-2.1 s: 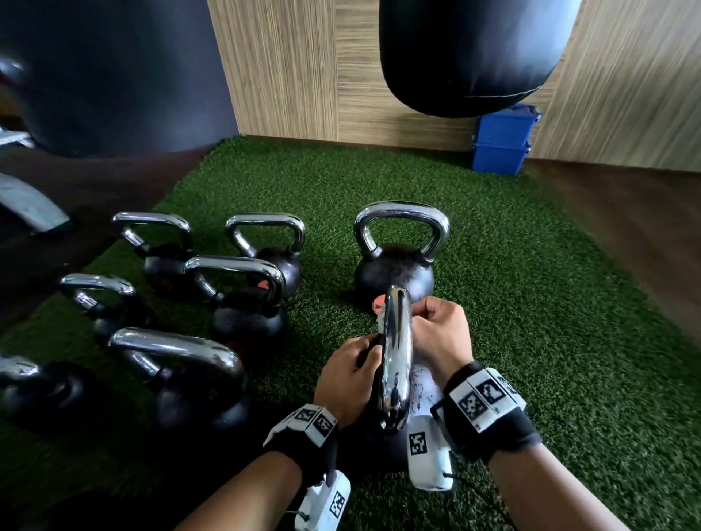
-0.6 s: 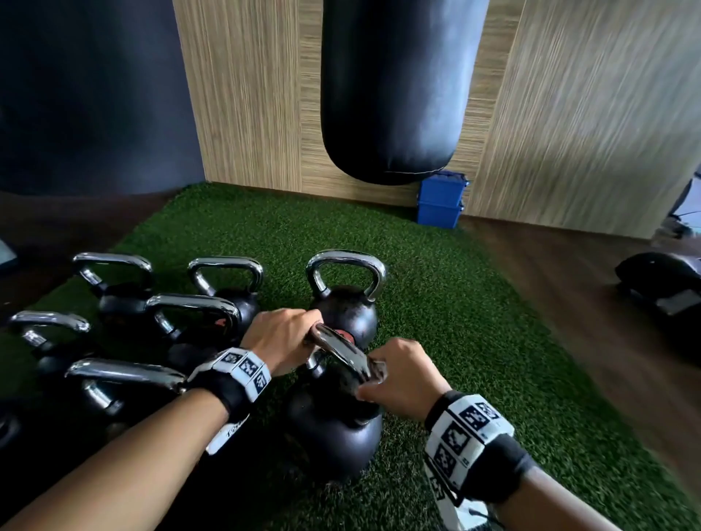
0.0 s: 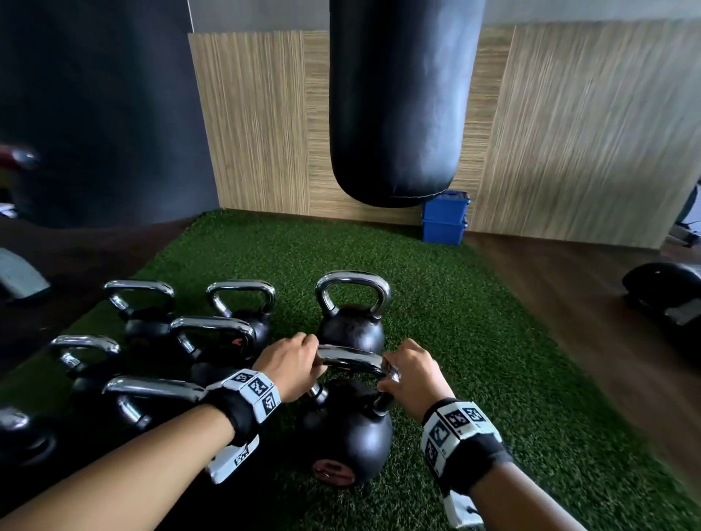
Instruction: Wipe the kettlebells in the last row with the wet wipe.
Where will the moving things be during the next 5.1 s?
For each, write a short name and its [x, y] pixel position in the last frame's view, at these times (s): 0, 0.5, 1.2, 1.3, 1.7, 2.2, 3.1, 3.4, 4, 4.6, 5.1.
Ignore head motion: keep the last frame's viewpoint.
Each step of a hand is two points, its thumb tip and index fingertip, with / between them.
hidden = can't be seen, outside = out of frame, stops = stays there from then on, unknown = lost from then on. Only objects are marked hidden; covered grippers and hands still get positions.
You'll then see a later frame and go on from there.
black kettlebell with chrome handle: [346, 418] [349, 392] hidden hidden hidden hidden hidden hidden hidden hidden hidden
black kettlebell with chrome handle: [352, 317] [352, 317] [352, 317] [352, 317] [350, 320] [351, 319] [354, 318] [350, 308] [341, 292] [354, 326] [353, 323]
white wet wipe: hidden [390, 295] [365, 265] [365, 266] [354, 267] [380, 274] [385, 313] [383, 300] [376, 271] [361, 267] [337, 267]
left hand: [326, 365]/[312, 354] [321, 323]/[335, 315] [379, 333]/[364, 318] [377, 328]/[366, 315] [377, 327]/[369, 308] [378, 326]/[371, 306] [373, 327]/[371, 301] [370, 292]/[373, 298] [367, 268]/[376, 268] [358, 269]/[364, 262] [335, 270]/[339, 262]
right hand: [376, 384]/[383, 363] [388, 301]/[378, 287] [360, 270]/[359, 255] [362, 272]/[358, 259] [354, 271]/[351, 272] [380, 278]/[377, 269] [379, 313]/[383, 311] [384, 298]/[387, 301] [368, 273]/[389, 252] [361, 315]/[372, 315] [362, 313]/[371, 315]

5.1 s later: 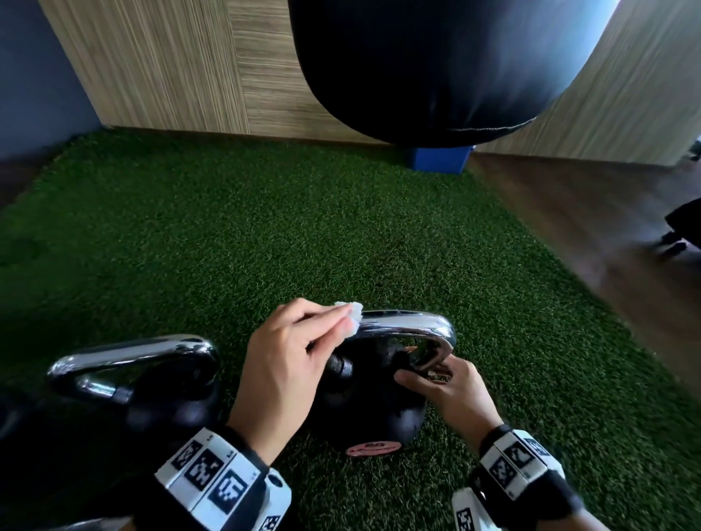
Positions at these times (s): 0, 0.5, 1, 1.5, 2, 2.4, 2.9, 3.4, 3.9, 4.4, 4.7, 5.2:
white wet wipe: [350, 315] [311, 334] [307, 357] [313, 372] [349, 311] [360, 317] [363, 300] [369, 295] [360, 371] [348, 409] [343, 410] [355, 304]
left hand: [350, 323]/[354, 301] [301, 337]/[303, 321] [295, 354]/[305, 343] [328, 372]/[323, 361] [354, 319]/[349, 311] [358, 317]/[359, 330] [366, 295]/[366, 286] [372, 300]/[370, 292] [359, 381]/[357, 363] [353, 409]/[357, 395] [349, 405]/[362, 392] [341, 315]/[349, 290]
right hand: [398, 378]/[407, 366] [399, 378]/[407, 366] [395, 380]/[408, 365] [392, 385]/[403, 349] [408, 436]/[404, 427] [364, 382]/[389, 329] [356, 379]/[386, 332] [359, 379]/[387, 333] [363, 383]/[383, 334] [360, 379]/[386, 333] [361, 375]/[387, 333] [366, 313]/[372, 270]

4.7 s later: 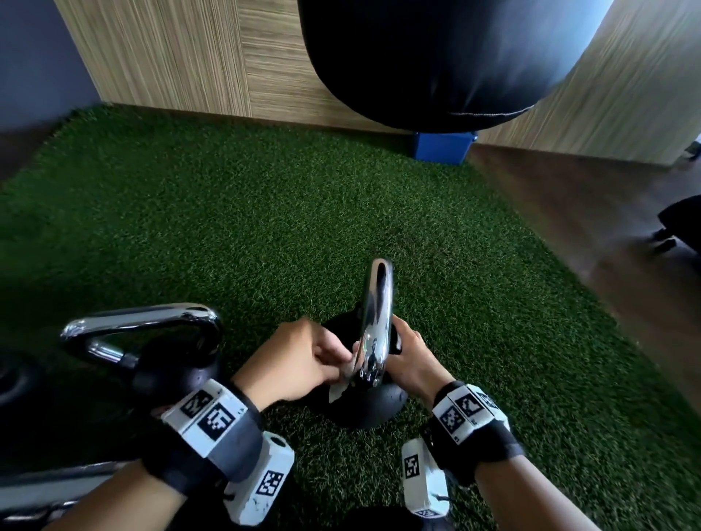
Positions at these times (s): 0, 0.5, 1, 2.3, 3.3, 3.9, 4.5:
white wet wipe: [341, 379] [356, 274] [395, 264] [390, 272] [382, 381] [384, 378] hidden
left hand: [347, 374]/[359, 363] [343, 283]/[352, 261] [372, 246]/[361, 257] [350, 312]/[347, 321] [346, 310]/[353, 316] [349, 314]/[356, 313] [347, 308]/[354, 308]
right hand: [358, 350]/[384, 313] [367, 284]/[373, 244] [400, 275]/[406, 259] [397, 275]/[394, 263] [385, 385]/[392, 371] [373, 362]/[373, 364] [377, 361]/[365, 355]

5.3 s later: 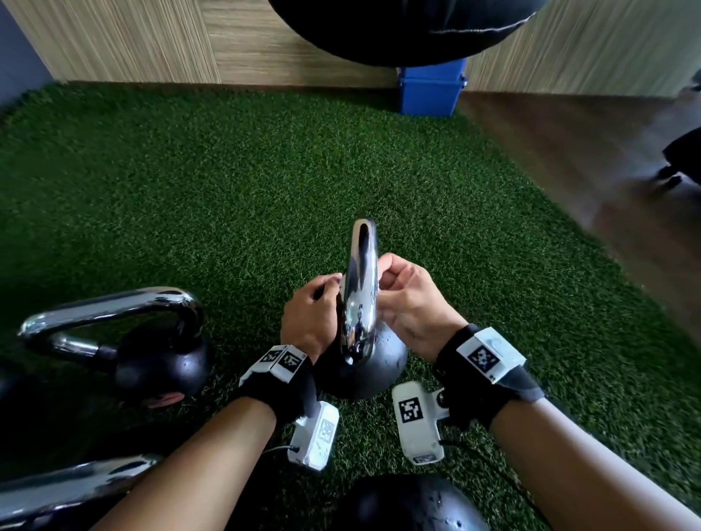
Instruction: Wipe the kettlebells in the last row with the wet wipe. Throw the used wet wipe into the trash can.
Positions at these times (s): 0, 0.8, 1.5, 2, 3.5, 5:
black kettlebell with chrome handle: [360, 328] [361, 326] [362, 326] [347, 332] [413, 84] hidden
white wet wipe: hidden [343, 247] [388, 267] hidden outside hidden
left hand: [335, 281]/[345, 277] [329, 275]/[336, 271] [328, 281]/[336, 270] [367, 259]/[368, 255] [321, 106]/[351, 108] unknown
right hand: [358, 302]/[364, 276] [365, 250]/[375, 248] [372, 278]/[371, 284] [325, 329]/[374, 324] outside unknown

